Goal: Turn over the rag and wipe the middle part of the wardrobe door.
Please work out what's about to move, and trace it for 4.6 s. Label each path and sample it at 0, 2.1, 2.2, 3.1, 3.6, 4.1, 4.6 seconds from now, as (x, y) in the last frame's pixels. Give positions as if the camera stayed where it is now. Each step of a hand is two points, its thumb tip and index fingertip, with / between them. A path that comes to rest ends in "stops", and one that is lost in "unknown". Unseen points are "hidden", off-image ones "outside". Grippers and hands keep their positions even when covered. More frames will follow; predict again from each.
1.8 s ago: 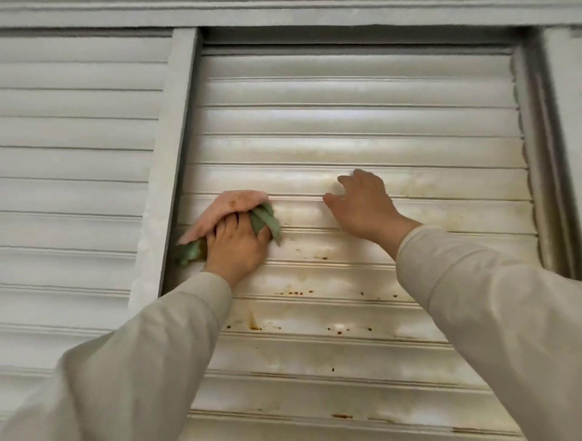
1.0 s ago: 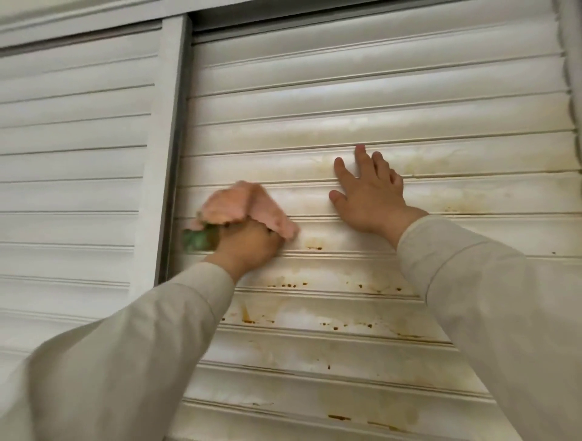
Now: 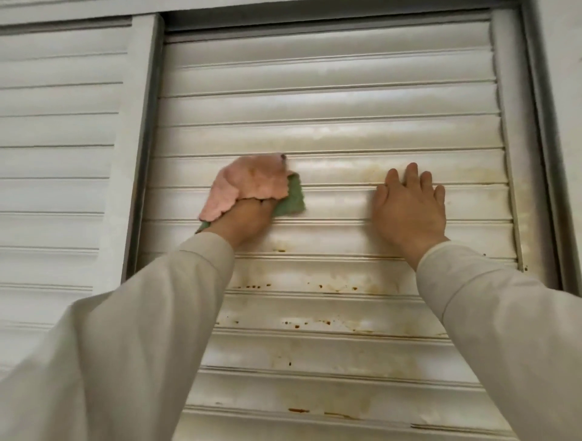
pink and green rag: (255, 185) (365, 188) (308, 187) (446, 215) (462, 171) (389, 177) (340, 178)
white slatted sliding wardrobe door: (336, 232) hidden hidden (301, 221) (301, 209) (300, 227) (310, 229)
left hand: (284, 192)/(279, 184) (405, 211)/(386, 204) (349, 197)/(340, 193) (479, 285)/(471, 256) (494, 205)/(482, 180) (419, 195)/(399, 178) (358, 191)/(363, 194)

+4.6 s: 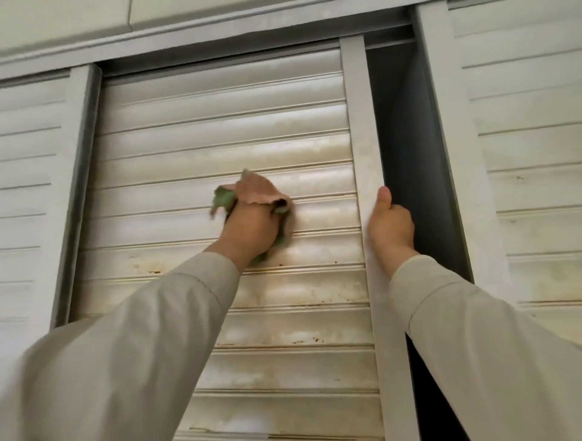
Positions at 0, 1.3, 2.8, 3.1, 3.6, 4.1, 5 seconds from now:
pink and green rag: (255, 195) (236, 203) (329, 238) (238, 243) (333, 229) (237, 249) (159, 266)
white slatted sliding wardrobe door: (235, 246) (234, 244) (236, 249) (235, 250) (232, 247) (235, 250) (246, 259)
left hand: (273, 207)/(281, 208) (254, 219)/(252, 203) (367, 279)/(358, 245) (284, 268)/(275, 246) (347, 238)/(349, 235) (242, 246)/(244, 234) (157, 257)/(155, 254)
right hand: (387, 188)/(373, 214) (400, 188)/(390, 215) (403, 189)/(395, 214) (406, 190)/(394, 213) (404, 190)/(395, 214) (416, 191)/(408, 216) (313, 204)/(337, 176)

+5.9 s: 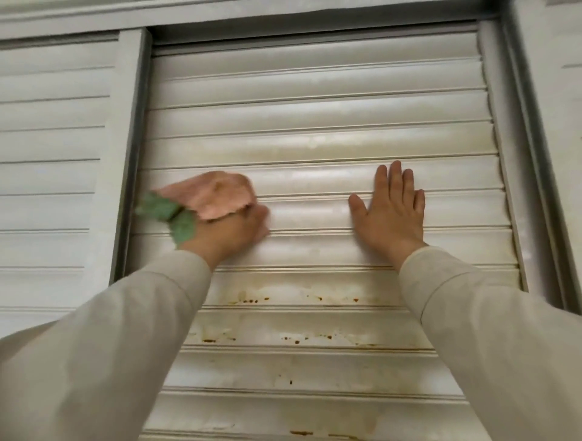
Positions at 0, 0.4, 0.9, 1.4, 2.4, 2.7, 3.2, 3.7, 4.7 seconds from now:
pink and green rag: (200, 199) (224, 235) (273, 242) (193, 249) (188, 244) (262, 237) (255, 237) (236, 253) (190, 288)
white slatted sliding wardrobe door: (332, 241) (337, 243) (338, 246) (337, 247) (342, 252) (337, 252) (343, 249) (348, 250) (350, 254)
left hand: (267, 202)/(249, 217) (258, 244)/(254, 234) (304, 271)/(301, 273) (242, 254)/(211, 233) (191, 242)/(192, 231) (284, 244)/(278, 235) (269, 242)/(261, 234) (267, 259)/(258, 266) (203, 276)/(199, 283)
right hand: (356, 195)/(385, 167) (366, 195)/(395, 168) (289, 192)/(307, 159) (290, 205)/(306, 163) (294, 209)/(305, 171) (289, 209)/(289, 173) (370, 211)/(374, 175) (366, 206)/(375, 176) (366, 222)/(382, 186)

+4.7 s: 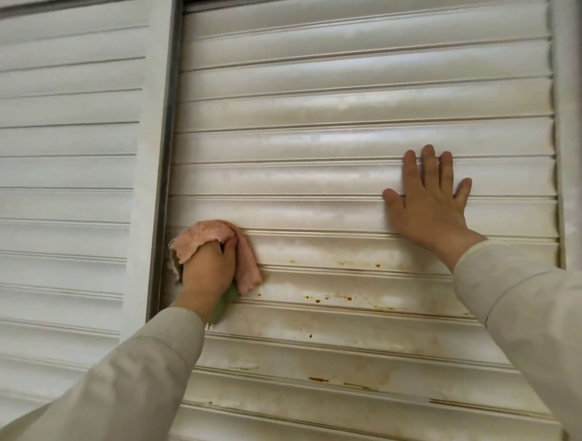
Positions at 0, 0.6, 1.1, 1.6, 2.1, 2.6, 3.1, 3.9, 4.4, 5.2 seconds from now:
pink and green rag: (218, 247) (246, 260) (298, 255) (267, 258) (217, 270) (233, 270) (228, 278) (269, 280) (285, 276) (251, 275)
white slatted sliding wardrobe door: (371, 223) (367, 228) (363, 226) (363, 226) (356, 229) (351, 232) (360, 236) (367, 235) (358, 233) (330, 227)
left hand: (230, 236)/(226, 244) (254, 221)/(256, 226) (291, 204)/(300, 211) (261, 212)/(261, 212) (235, 223)/(234, 230) (261, 226)/(250, 226) (250, 227)/(235, 226) (277, 228)/(259, 226) (310, 226)/(296, 225) (271, 227)/(253, 225)
right hand: (390, 190)/(410, 154) (387, 191)/(409, 154) (302, 217)/(297, 211) (266, 209)/(266, 211) (310, 205)/(335, 170) (305, 216)/(327, 171) (345, 213)/(369, 174) (345, 215)/(363, 175) (325, 213)/(335, 176) (464, 182)/(508, 181)

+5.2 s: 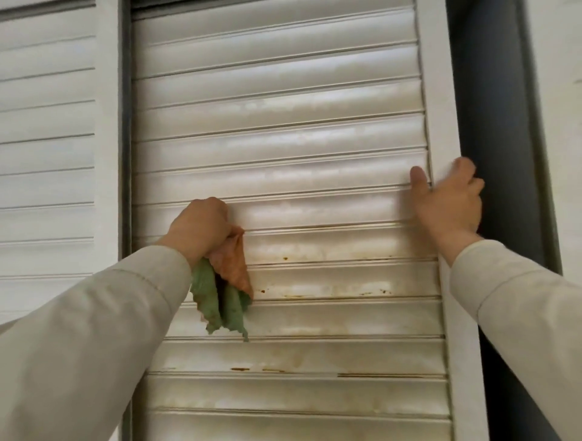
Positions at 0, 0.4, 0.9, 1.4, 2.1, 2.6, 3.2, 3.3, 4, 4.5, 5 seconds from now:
pink and green rag: (225, 277) (297, 271) (380, 275) (269, 279) (375, 187) (358, 188) (357, 184) (355, 159) (246, 202) (404, 252) (404, 245)
white slatted sliding wardrobe door: (300, 223) (293, 222) (297, 221) (288, 222) (280, 204) (278, 218) (278, 215) (278, 213) (294, 219) (297, 221) (296, 230)
left hand: (241, 228)/(222, 228) (315, 225)/(300, 220) (381, 219)/(361, 213) (288, 225)/(265, 226) (350, 127)/(348, 130) (381, 206)/(402, 192) (392, 213)/(406, 180) (389, 186)/(398, 150) (287, 207)/(268, 178) (434, 253)/(450, 252) (441, 234)/(436, 240)
right hand: (416, 171)/(456, 167) (429, 166)/(446, 178) (434, 167)/(451, 177) (423, 173)/(441, 177) (412, 177)/(427, 180) (414, 177)/(424, 181) (419, 176)/(431, 181) (418, 176)/(430, 182) (447, 175)/(457, 184) stops

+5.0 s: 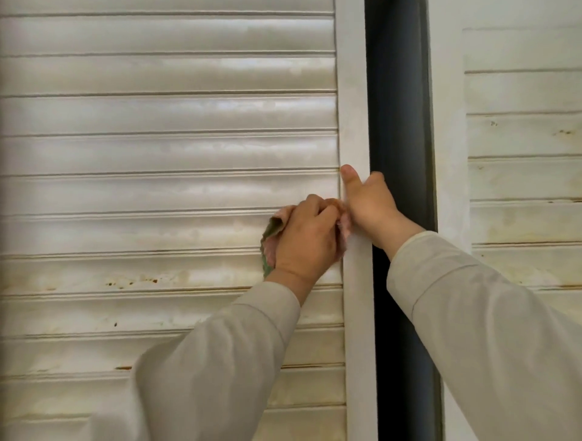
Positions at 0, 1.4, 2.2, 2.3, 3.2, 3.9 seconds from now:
pink and green rag: (300, 232) (313, 295) (261, 242) (199, 246) (38, 286) (70, 288)
white slatted sliding wardrobe door: (186, 214) (206, 221) (206, 219) (208, 221) (220, 220) (219, 221)
left hand: (334, 222)/(333, 228) (339, 322)/(345, 297) (294, 263)/(281, 223) (236, 258)/(213, 222) (113, 289)/(78, 259) (114, 310)/(96, 267)
right hand: (348, 164)/(359, 175) (369, 163)/(384, 173) (370, 166)/(379, 181) (369, 168)/(379, 182) (245, 189)/(268, 156) (184, 189)/(205, 155)

